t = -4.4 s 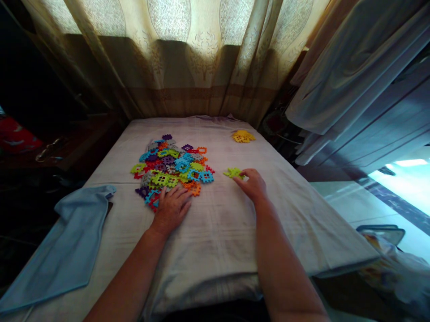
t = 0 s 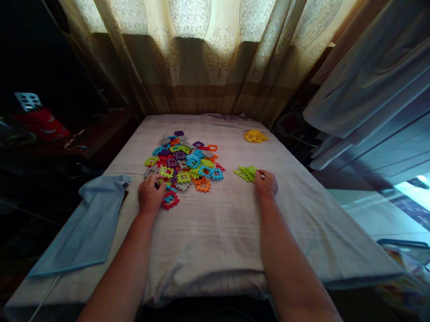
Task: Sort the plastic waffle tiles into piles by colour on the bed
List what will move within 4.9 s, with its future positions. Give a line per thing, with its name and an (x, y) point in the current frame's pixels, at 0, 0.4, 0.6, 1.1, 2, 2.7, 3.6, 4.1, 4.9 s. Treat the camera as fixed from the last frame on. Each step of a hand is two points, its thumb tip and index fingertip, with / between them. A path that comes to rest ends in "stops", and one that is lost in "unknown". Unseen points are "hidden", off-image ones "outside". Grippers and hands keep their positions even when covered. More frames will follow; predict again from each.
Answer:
lime green square waffle tile: (166, 172) (161, 176) (161, 174) (198, 185) (250, 165) (248, 167) hidden hidden hidden
lime green square frame tile: hidden hidden (176, 174) (176, 174) (176, 174) (175, 172) (230, 165) (248, 167) (248, 167)
left hand: (163, 183)/(163, 180) (154, 179)/(154, 174) (153, 177)/(152, 172) (187, 185)/(189, 181) (174, 183)/(174, 176) (174, 179)/(174, 176) (183, 183)/(184, 177) (181, 187)/(181, 179) (181, 180)/(181, 179)
right hand: (258, 173)/(256, 172) (258, 173)/(256, 172) (259, 172)/(256, 169) (209, 185)/(206, 181) (254, 170)/(252, 170) (253, 170)/(250, 169) (236, 168)/(234, 173) (255, 170)/(252, 171) (226, 176)/(223, 173)

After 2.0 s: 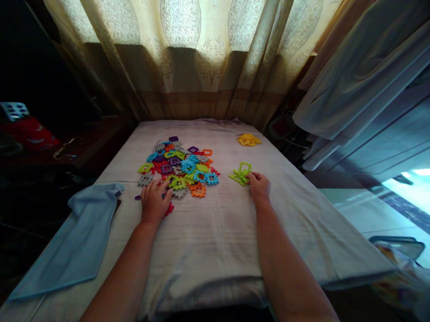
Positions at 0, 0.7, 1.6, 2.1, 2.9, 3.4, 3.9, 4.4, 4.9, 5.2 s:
lime green square frame tile: (171, 181) (170, 178) (224, 170) (243, 171) (243, 171) hidden hidden hidden hidden hidden
lime green square waffle tile: (178, 183) (178, 183) (178, 183) (178, 183) (181, 184) (198, 189) (245, 171) hidden hidden hidden
light blue square frame tile: (212, 179) (212, 179) (212, 179) (212, 179) (212, 179) (212, 179) (212, 178) (204, 182) (203, 183) hidden
left hand: (169, 189)/(169, 183) (169, 186)/(169, 183) (178, 189)/(179, 184) (177, 193)/(176, 186) (175, 187)/(176, 186) (188, 189)/(189, 186) (213, 191)/(214, 179) (198, 201)/(202, 193) (175, 195)/(176, 198) (165, 190)/(167, 192)
right hand: (248, 173)/(247, 174) (248, 174)/(245, 172) (231, 173)/(229, 177) (250, 173)/(247, 174) (221, 180)/(218, 178) (207, 188)/(206, 190) (257, 174)/(256, 178) (243, 174)/(240, 173) (207, 188)/(204, 181) (194, 195)/(189, 192)

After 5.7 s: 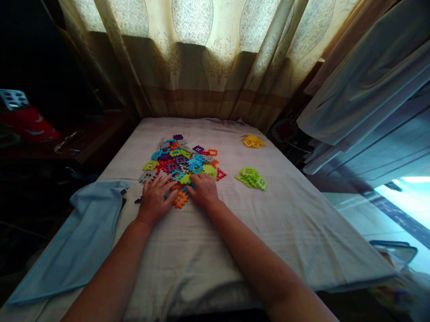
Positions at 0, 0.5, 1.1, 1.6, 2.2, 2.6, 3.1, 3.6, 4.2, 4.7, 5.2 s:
lime green waffle tile: (209, 169) (208, 170) (254, 173) (255, 173) hidden hidden hidden hidden hidden hidden hidden
solid lime green tile: (209, 168) (209, 168) (209, 168) (209, 168) (207, 168) (215, 172) (260, 176) (256, 177) (258, 177) (258, 177) hidden
lime green triangle tile: hidden hidden (212, 177) (212, 177) (212, 177) (212, 177) (212, 177) (212, 177) (212, 176) (211, 182) (242, 180)
right hand: (187, 186)/(188, 179) (213, 174)/(210, 172) (265, 177)/(264, 176) (233, 177)/(229, 175) (204, 174)/(209, 170) (215, 177)/(220, 172) (256, 179)/(265, 175) (252, 179)/(255, 173) (211, 182)/(216, 172) (208, 186)/(213, 180) (237, 184)/(243, 178)

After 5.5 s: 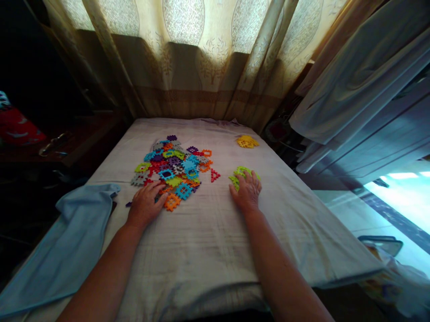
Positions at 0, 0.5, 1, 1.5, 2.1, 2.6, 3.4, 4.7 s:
lime green triangle tile: hidden hidden (194, 179) (214, 180) (211, 181) (244, 182) (245, 181) hidden
light blue square frame tile: hidden (193, 175) (193, 173) (214, 177) (209, 175) stops
solid lime green tile: (174, 182) (174, 182) (174, 182) (174, 182) (174, 182) (174, 182) (174, 182) (238, 181)
right hand: (232, 186)/(234, 177) (200, 185)/(202, 182) (199, 182)/(198, 182) (222, 181)/(221, 181) (220, 175)/(220, 180) (252, 183)/(253, 185) (219, 183)/(218, 185) (241, 183)/(238, 184)

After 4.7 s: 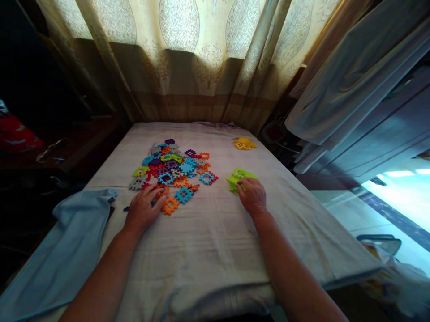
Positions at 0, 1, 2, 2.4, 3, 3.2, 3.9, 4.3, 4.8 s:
lime green square waffle tile: (140, 172) (143, 171) (235, 178) (238, 179) hidden hidden hidden hidden hidden
lime green square frame tile: (168, 157) (168, 157) (168, 157) (168, 157) (180, 158) (183, 163) (178, 166) (212, 167) (238, 174)
left hand: (163, 197)/(163, 191) (144, 174)/(141, 174) (229, 184)/(230, 182) (227, 178)/(228, 173) (181, 163)/(177, 158) (181, 169)/(180, 163) (172, 165)/(170, 162) (211, 164)/(207, 163) (234, 171)/(234, 169)
right hand: (238, 184)/(236, 186) (242, 182)/(239, 181) (266, 171)/(264, 169) (266, 169)/(262, 168) (263, 170)/(259, 170) stops

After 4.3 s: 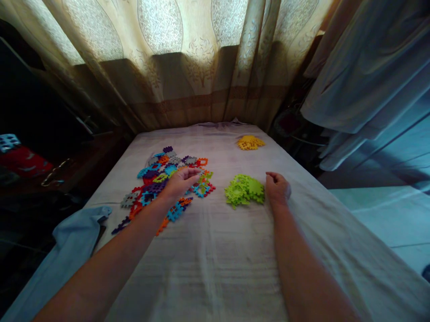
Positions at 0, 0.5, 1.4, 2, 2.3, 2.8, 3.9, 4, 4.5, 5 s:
lime green square frame tile: (204, 178) (238, 183) hidden hidden hidden hidden hidden hidden hidden hidden
solid lime green tile: hidden (176, 174) (175, 172) (234, 183) (239, 184) (239, 184) hidden hidden hidden hidden
lime green open frame tile: (160, 178) (160, 178) (160, 178) (160, 178) (160, 178) (162, 176) (239, 182) (239, 182) hidden hidden
pile of lime green tiles: (245, 191) (245, 191) (245, 191) (245, 191) (245, 191) (245, 191) (245, 191) (245, 191) (241, 190) (239, 182)
left hand: (201, 176)/(199, 173) (232, 180)/(233, 176) (176, 176)/(173, 170) (235, 191)/(233, 175) (236, 191)/(233, 174) (167, 177)/(164, 174) (234, 190)/(233, 179) (225, 193)/(224, 180) (189, 209)/(190, 197) (187, 209)/(190, 199)
right hand: (269, 176)/(266, 174) (268, 176)/(265, 174) (267, 177)/(264, 175) (267, 176)/(264, 175) (267, 177)/(264, 174) (267, 177)/(264, 175) (267, 176)/(264, 174) (266, 174)/(264, 173) (235, 199)/(244, 176) (228, 191)/(232, 173)

